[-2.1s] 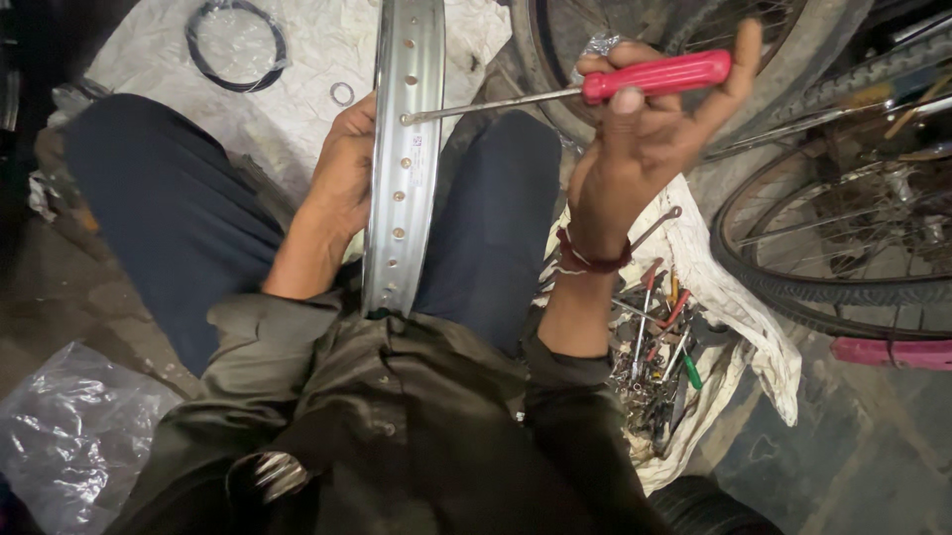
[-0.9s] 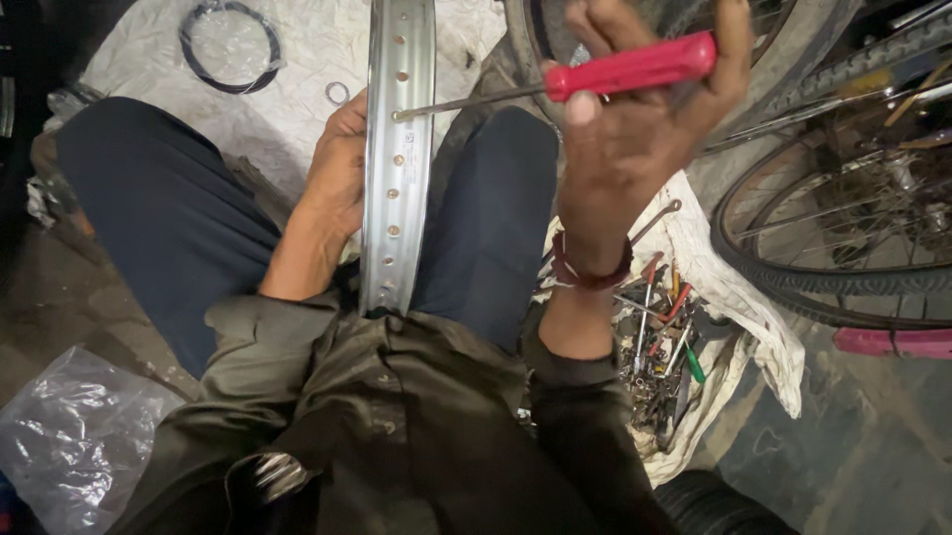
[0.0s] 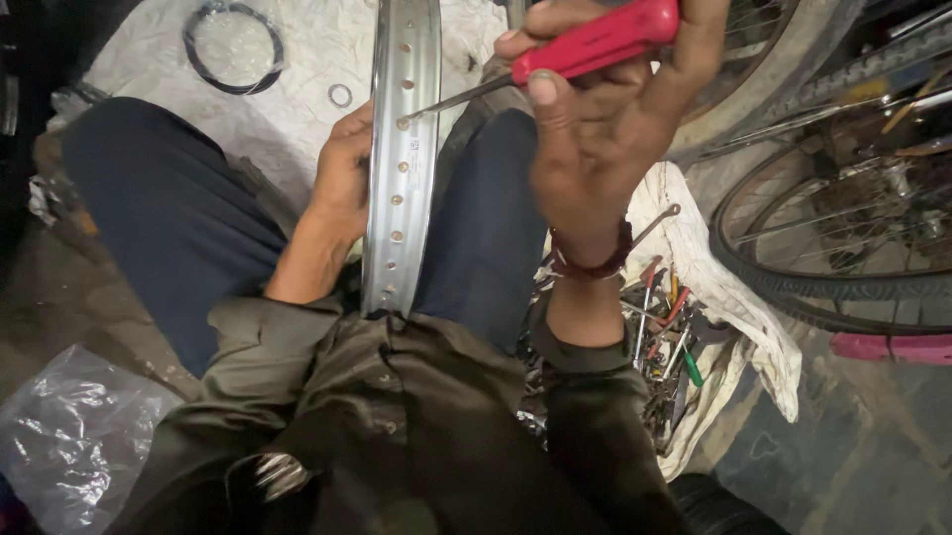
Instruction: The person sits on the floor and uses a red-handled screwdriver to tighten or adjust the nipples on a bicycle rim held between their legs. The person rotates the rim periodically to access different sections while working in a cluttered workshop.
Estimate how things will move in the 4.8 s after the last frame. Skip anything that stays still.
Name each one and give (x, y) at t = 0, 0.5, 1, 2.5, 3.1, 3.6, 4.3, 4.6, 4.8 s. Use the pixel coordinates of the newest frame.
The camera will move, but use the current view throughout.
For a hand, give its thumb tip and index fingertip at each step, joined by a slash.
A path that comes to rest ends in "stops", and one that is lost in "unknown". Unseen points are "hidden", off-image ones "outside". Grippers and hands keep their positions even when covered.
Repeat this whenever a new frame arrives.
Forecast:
red-handled screwdriver: (531, 70) (536, 79) (531, 98) (548, 111) (525, 104) (590, 76) (503, 109) (562, 112) (597, 147)
silver spoked bicycle rim: (400, 152) (401, 154) (397, 188) (398, 156) (397, 162) (418, 159) (406, 117) (418, 123) (422, 151)
left hand: (391, 132)/(418, 98) (394, 137)/(419, 106) (400, 150)/(417, 135) (423, 145)/(438, 113) (418, 132)/(432, 119) (415, 101)/(414, 67) (426, 125)/(445, 101) (419, 138)/(440, 115) (428, 181)/(441, 155)
right hand: (540, 61)/outside (548, 74)/(704, 8) (522, 93)/(647, 16) (626, 103)/(600, 85) (587, 117)/(589, 97) (557, 81)/(561, 99) (458, 138)/(469, 112) (542, 160)/(580, 110) (608, 193)/(641, 167)

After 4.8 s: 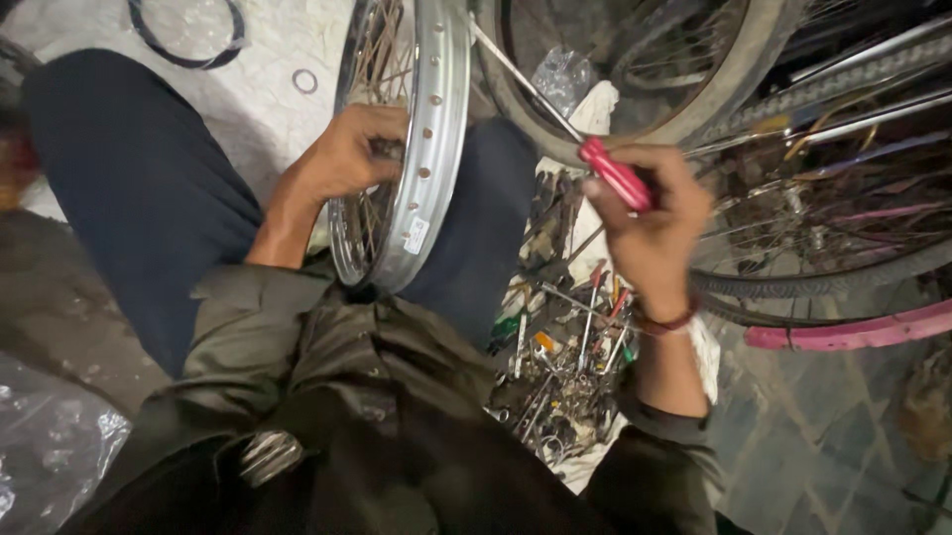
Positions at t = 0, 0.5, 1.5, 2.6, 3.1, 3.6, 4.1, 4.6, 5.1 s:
red-handled screwdriver: (577, 138) (602, 196) (548, 157) (506, 178) (525, 146) (534, 156) (535, 152) (515, 158) (485, 159)
silver spoked bicycle rim: (405, 140) (412, 146) (402, 143) (382, 167) (383, 167) (369, 159) (377, 155) (380, 166) (386, 172)
left hand: (408, 170)/(424, 145) (415, 156)/(437, 139) (399, 149)/(427, 125) (394, 164)/(411, 149) (389, 175)/(412, 161) (372, 178)/(399, 162) (387, 163)/(412, 151) (379, 168)/(414, 147) (420, 188)/(442, 170)
right hand: (585, 180)/(615, 157) (639, 217)/(724, 181) (589, 173)/(632, 118) (497, 171)/(507, 129) (513, 122)/(507, 105) (530, 168)/(497, 161) (560, 187)/(516, 168) (518, 204)/(485, 162) (482, 136)/(495, 83)

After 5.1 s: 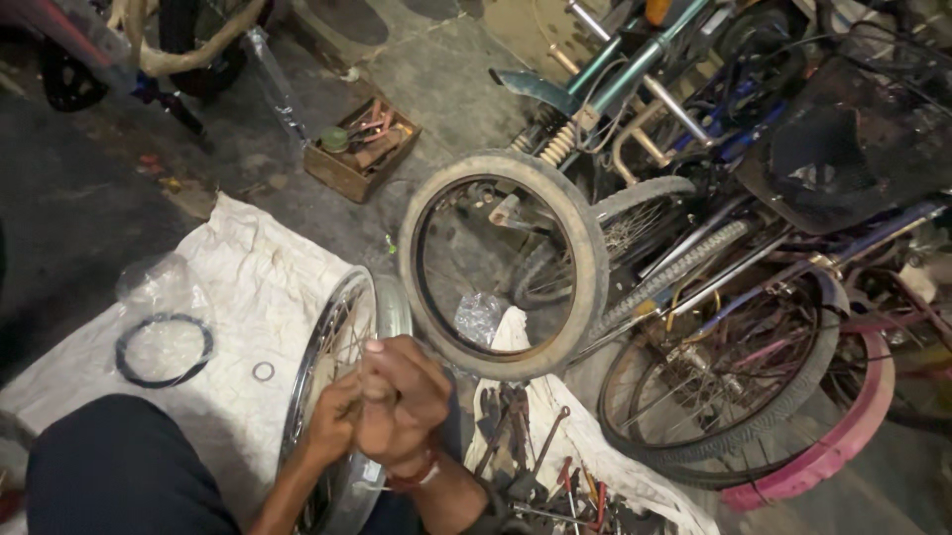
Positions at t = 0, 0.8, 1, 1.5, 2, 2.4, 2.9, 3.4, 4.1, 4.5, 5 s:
red-handled screwdriver: (375, 389) (413, 387) (422, 389) (421, 392) (439, 369) (437, 367) (441, 315) (426, 309) (420, 310) (404, 310) (414, 326)
silver spoked bicycle rim: (342, 401) (358, 403) (353, 396) (357, 394) (364, 385) (357, 371) (352, 356) stops
left hand: (374, 406)/(389, 387) (381, 403)/(389, 384) (363, 403)/(389, 392) (372, 389)/(392, 380) (367, 374)/(375, 359) (357, 358)/(362, 348) (358, 354)/(362, 348) (354, 355)/(361, 340) stops
right hand: (369, 376)/(372, 342) (439, 362)/(431, 330) (454, 389)/(417, 387) (460, 395)/(438, 364) (446, 348)/(473, 322) (490, 359)/(506, 314) (513, 290)/(514, 264) (501, 274)/(484, 255) (494, 276)/(470, 260) (475, 277)/(449, 245) (461, 299)/(468, 264)

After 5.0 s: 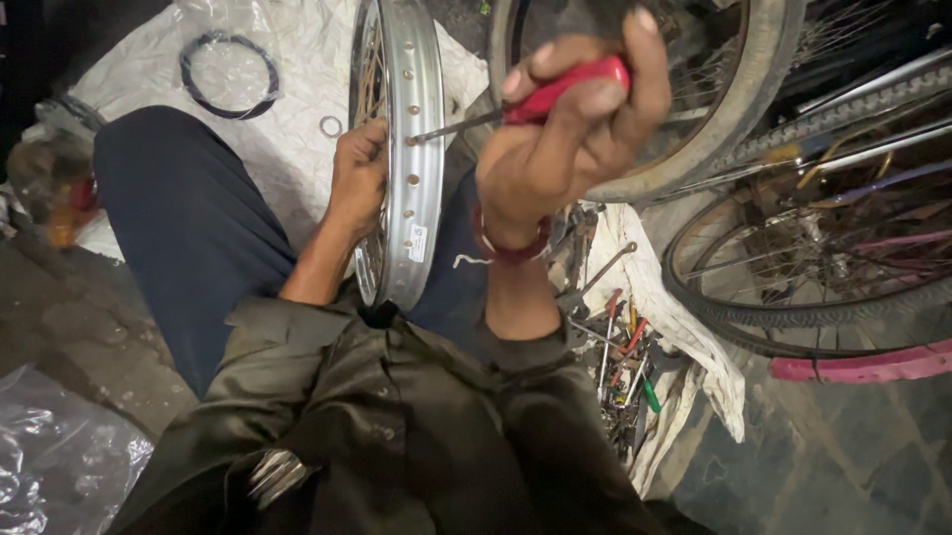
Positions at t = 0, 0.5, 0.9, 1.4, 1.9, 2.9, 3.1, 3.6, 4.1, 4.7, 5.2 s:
red-handled screwdriver: (515, 113) (533, 89) (527, 62) (511, 56) (525, 80) (513, 104) (521, 99) (498, 107) (508, 124) (523, 111) (518, 106)
left hand: (402, 156)/(415, 142) (401, 155)/(418, 140) (401, 153)/(414, 141) (401, 160)/(412, 142) (395, 162)/(406, 145) (406, 150)/(385, 136) (405, 166)/(383, 123) (404, 174)/(383, 128) (403, 149)/(387, 128) stops
right hand: (601, 83)/(628, 26) (560, 86)/(658, 0) (548, 37)/outside (530, 35)/outside (522, 92)/(637, 27) (502, 98)/(640, 58) (509, 92)/(665, 33) (482, 100)/(612, 59) (503, 107)/(635, 80) (519, 106)/(655, 76) (524, 96)/(642, 59)

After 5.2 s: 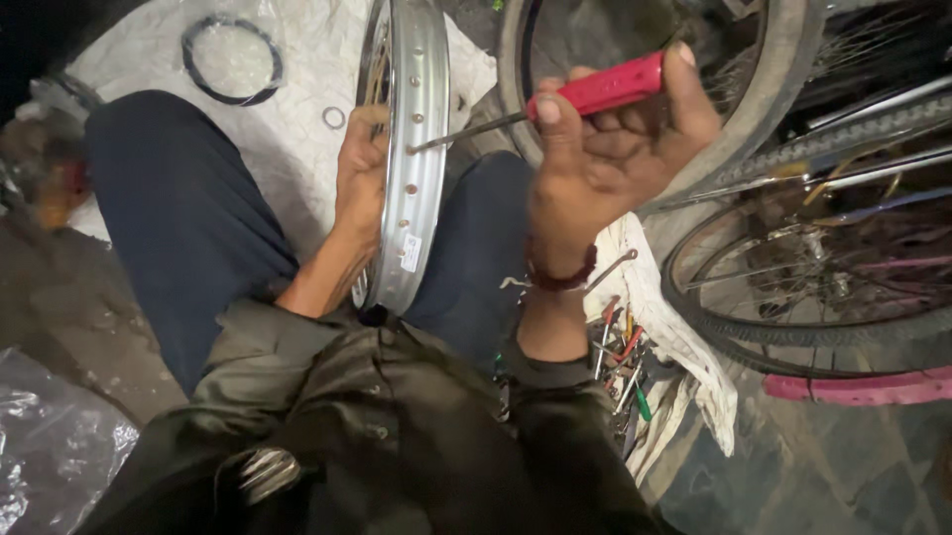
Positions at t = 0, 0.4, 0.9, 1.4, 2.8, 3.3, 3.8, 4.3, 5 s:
red-handled screwdriver: (537, 110) (541, 108) (539, 111) (544, 107) (545, 123) (535, 137) (560, 120) (539, 94) (535, 94)
left hand: (417, 155)/(398, 114) (416, 167)/(392, 113) (410, 148)/(392, 111) (408, 173)/(395, 111) (417, 160)/(392, 118) (417, 144)/(402, 123) (424, 135)/(432, 125) (431, 150)/(440, 139) (423, 172)/(437, 152)
right hand: (544, 100)/(670, 69) (561, 106)/(678, 54) (548, 117)/(671, 77) (536, 117)/(669, 63) (554, 111)/(676, 80) (538, 132)/(661, 103) (563, 114)/(732, 91) (546, 82)/(693, 42) (556, 85)/(694, 31)

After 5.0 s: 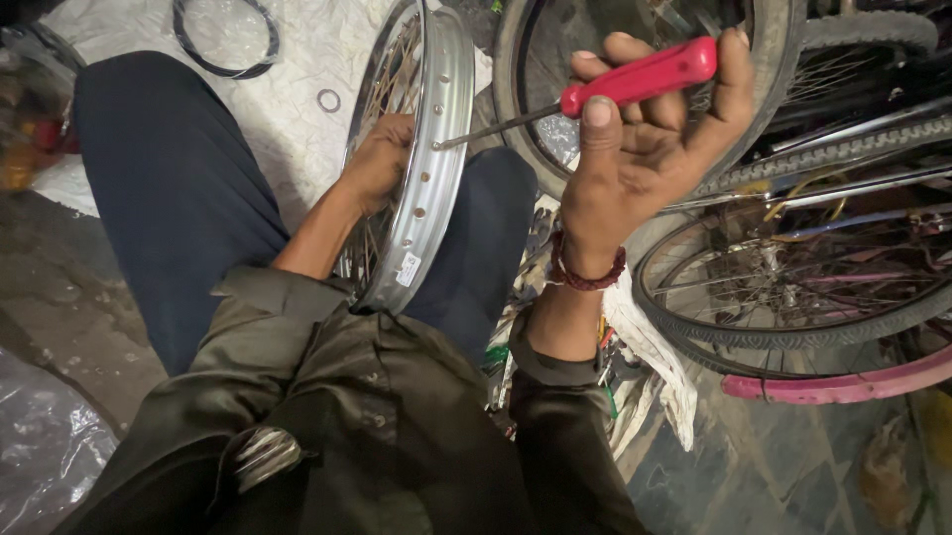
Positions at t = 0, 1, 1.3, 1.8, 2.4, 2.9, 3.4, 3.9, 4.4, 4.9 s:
red-handled screwdriver: (573, 101) (518, 95) (517, 91) (520, 95) (515, 103) (521, 90) (525, 61) (527, 52) (547, 58) (597, 117)
left hand: (430, 167)/(447, 148) (414, 147)/(444, 141) (431, 161)/(430, 150) (435, 163)/(416, 166) (432, 163)/(415, 166) (451, 198)/(413, 121) (449, 192)/(415, 129) (453, 183)/(427, 128) (450, 181)/(435, 137) (411, 104)/(419, 92)
right hand: (596, 95)/(728, 57) (502, 96)/(617, 34) (504, 94)/(621, 31) (510, 92)/(630, 27) (515, 99)/(620, 22) (497, 89)/(614, 36) (513, 33)/outside (613, 12)/outside outside (679, 97)/(702, 61)

